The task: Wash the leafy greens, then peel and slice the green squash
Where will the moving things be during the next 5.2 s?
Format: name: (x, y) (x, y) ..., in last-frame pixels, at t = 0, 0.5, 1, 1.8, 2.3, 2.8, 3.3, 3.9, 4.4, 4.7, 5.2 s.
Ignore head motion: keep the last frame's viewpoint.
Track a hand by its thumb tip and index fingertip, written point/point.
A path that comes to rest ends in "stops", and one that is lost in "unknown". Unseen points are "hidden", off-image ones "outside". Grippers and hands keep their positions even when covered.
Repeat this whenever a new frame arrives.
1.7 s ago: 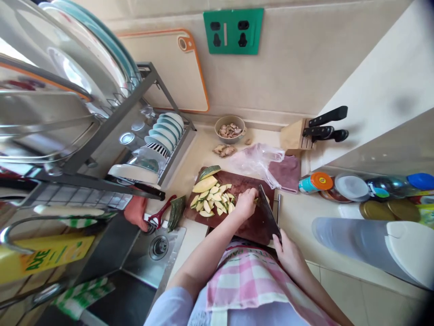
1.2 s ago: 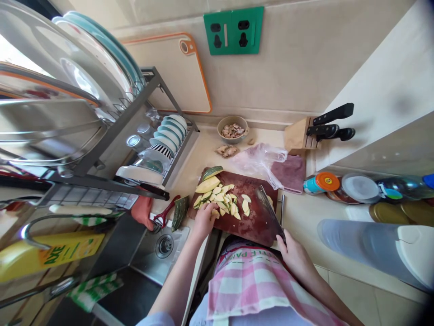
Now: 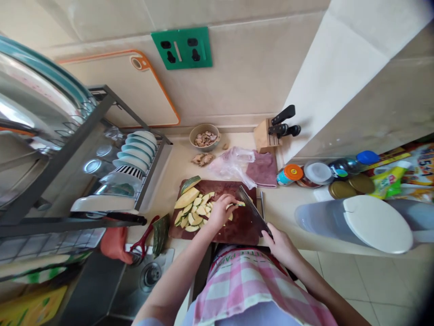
cleaver with black handle: (254, 212) (255, 217) (253, 218) (250, 220) (249, 214) (254, 217) stops
pile of green squash slices: (195, 212) (195, 212) (195, 212) (195, 212) (195, 212) (195, 212) (202, 213) (204, 213) stops
left hand: (235, 205)/(236, 204) (239, 211)/(240, 204) (239, 209)/(240, 201) (240, 211)/(242, 206) (238, 209)/(239, 202) (234, 220)/(233, 215) (201, 216)/(203, 213) (204, 194)/(204, 195) (208, 198)/(207, 199) (198, 191)/(197, 187) (204, 213)/(206, 215)
right hand: (264, 230)/(260, 229) (267, 237)/(263, 237) (264, 240)/(260, 238) (261, 245)/(258, 248) (260, 238)/(257, 236) (264, 239)/(262, 240) (266, 237)/(265, 236) stops

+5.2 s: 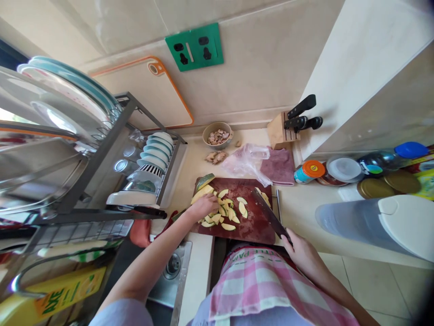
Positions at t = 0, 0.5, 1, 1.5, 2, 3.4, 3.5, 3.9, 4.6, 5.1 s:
left hand: (218, 210)/(221, 211) (227, 201)/(229, 199) (251, 210)/(255, 207) (256, 213)/(257, 211) (257, 212)/(257, 211) (206, 193)/(208, 193) (210, 196)/(212, 195) (216, 201)/(218, 199) (253, 200)/(251, 195) (251, 206)/(255, 205)

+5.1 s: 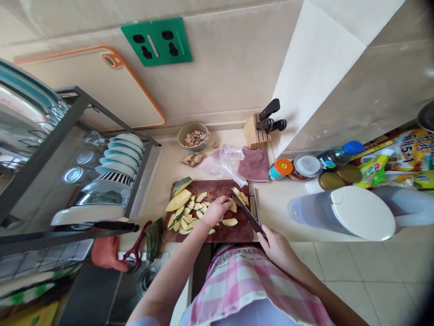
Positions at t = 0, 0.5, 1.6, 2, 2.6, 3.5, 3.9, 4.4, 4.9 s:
left hand: (230, 207)/(233, 205) (232, 207)/(234, 204) (231, 219)/(229, 215) (227, 223)/(224, 223) (187, 210)/(188, 209) (198, 203)/(199, 201) (231, 208)/(234, 205) (231, 208)/(234, 204) (227, 200)/(228, 196)
right hand: (261, 233)/(259, 236) (264, 235)/(260, 236) (261, 228)/(260, 230) (258, 230)/(258, 235) (259, 233)/(258, 233) (262, 229)/(260, 232) (265, 228)/(264, 234) (265, 228)/(263, 231) (261, 222)/(259, 222)

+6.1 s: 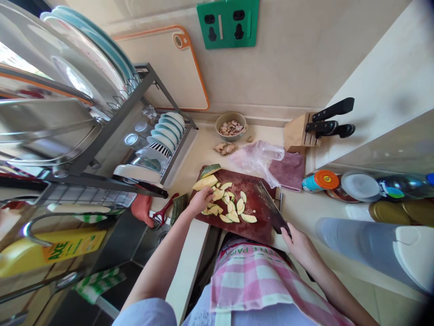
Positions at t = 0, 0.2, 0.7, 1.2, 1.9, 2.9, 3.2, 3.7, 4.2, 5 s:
cleaver with black handle: (272, 209) (272, 209) (272, 208) (272, 208) (255, 210) (257, 206) (271, 217) (272, 221) (273, 219) (268, 212)
pile of green squash slices: (225, 203) (225, 203) (215, 200) (212, 199) (219, 199) (221, 198) (221, 198) (225, 203) (220, 200) (220, 200)
left hand: (214, 195)/(214, 195) (210, 191)/(209, 191) (253, 227)/(259, 220) (233, 204)/(236, 200) (212, 199)/(209, 192) (224, 202)/(223, 193) (233, 200)/(234, 194) (235, 198)/(236, 198) (247, 205)/(253, 203) (252, 208)/(254, 203)
right hand: (283, 228)/(280, 230) (283, 227)/(280, 228) (282, 228)/(280, 230) (283, 228)/(280, 228) (266, 229)/(265, 228) (268, 225)/(269, 228) (285, 240)/(285, 245) (288, 245)/(286, 249) (290, 244)/(285, 248) (279, 232)/(274, 231)

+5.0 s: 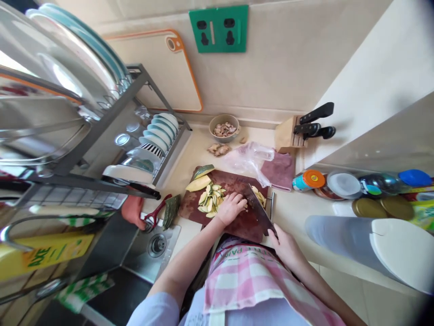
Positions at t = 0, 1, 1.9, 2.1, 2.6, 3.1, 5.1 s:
cleaver with black handle: (260, 211) (272, 221) (280, 211) (269, 210) (260, 232) outside (242, 300)
pale squash core trimmings: (259, 195) (258, 193) (261, 198) (259, 197) (245, 212) outside outside
left hand: (245, 208)/(247, 202) (259, 200)/(262, 199) (257, 195)/(258, 184) (264, 198)/(259, 184) (254, 220)/(250, 209) outside outside
right hand: (270, 230)/(266, 230) (291, 243)/(279, 231) (288, 229)/(288, 233) (273, 224)/(274, 230) (267, 256)/(272, 258) outside (248, 307)/(254, 305)

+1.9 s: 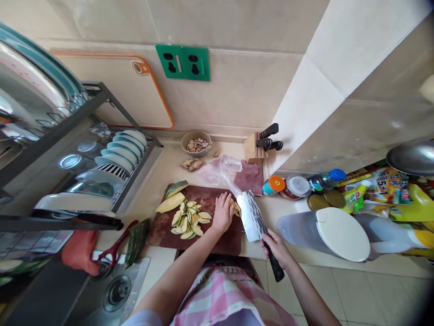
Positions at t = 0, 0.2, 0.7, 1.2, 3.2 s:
cleaver with black handle: (253, 218) (243, 219) (236, 244) outside outside
pale squash core trimmings: (236, 208) (234, 208) (221, 225) outside outside
left hand: (232, 206)/(232, 195) (238, 208)/(233, 195) (230, 232)/(225, 220) outside outside
right hand: (261, 234)/(262, 238) (248, 232)/(250, 238) (244, 267)/(250, 267) outside outside

